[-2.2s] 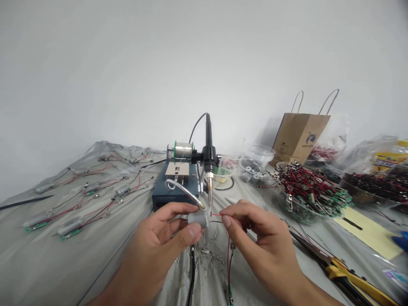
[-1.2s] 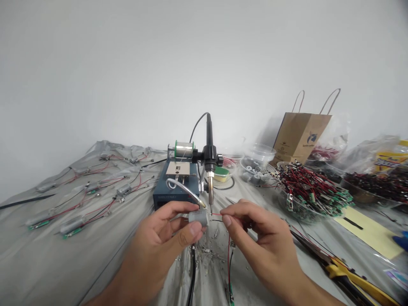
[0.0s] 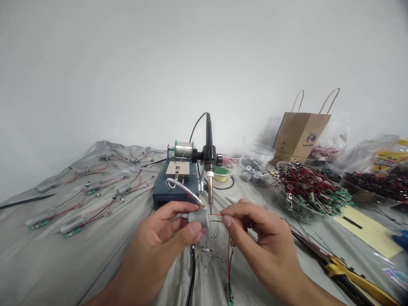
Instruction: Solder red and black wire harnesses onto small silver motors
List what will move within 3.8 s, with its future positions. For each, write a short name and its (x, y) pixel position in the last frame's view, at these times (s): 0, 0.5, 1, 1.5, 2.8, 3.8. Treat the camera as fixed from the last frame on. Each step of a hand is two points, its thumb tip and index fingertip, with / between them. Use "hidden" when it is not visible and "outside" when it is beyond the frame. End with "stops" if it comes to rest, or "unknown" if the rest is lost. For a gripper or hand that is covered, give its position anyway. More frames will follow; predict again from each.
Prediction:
right hand: (226, 215)/(221, 223) (225, 216)/(220, 223) (225, 215)/(219, 222) (225, 216)/(219, 222) (223, 216)/(218, 223) (240, 210)/(220, 219)

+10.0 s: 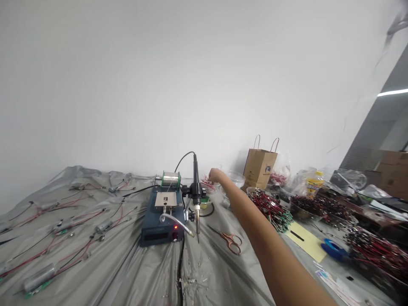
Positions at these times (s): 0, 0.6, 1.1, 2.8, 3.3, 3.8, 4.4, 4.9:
short red wire: hidden hidden outside hidden hidden hidden (208, 276) (222, 246)
right hand: (208, 177)/(210, 174) (211, 172)/(212, 170) (220, 296)/(222, 302) outside/(186, 302) outside unknown

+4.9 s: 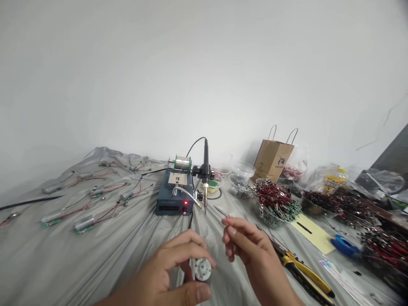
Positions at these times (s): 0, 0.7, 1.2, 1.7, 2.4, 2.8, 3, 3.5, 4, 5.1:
small silver motor: (203, 269) (203, 270) (202, 272) (196, 240) (192, 235) (200, 224) (196, 221) (191, 217) (193, 217) (194, 217)
short red wire: (226, 218) (228, 272) (226, 283) (227, 217) (221, 209) (211, 199) (212, 204) (210, 210) (212, 209) (211, 214)
left hand: (211, 294)/(216, 271) (215, 286)/(210, 284) (212, 280)/(205, 296) (204, 246)/(208, 237) (199, 230)/(199, 227) (201, 216)/(202, 214) (200, 219)/(199, 214) (196, 216)/(192, 210) stops
right hand: (228, 228)/(222, 227) (205, 262)/(195, 267) (205, 263)/(205, 274) (237, 220)/(236, 226) (223, 212)/(226, 217) (214, 202)/(213, 201) (216, 207)/(216, 207) (215, 210)/(212, 215) (216, 208)/(215, 212) (216, 212)/(215, 218)

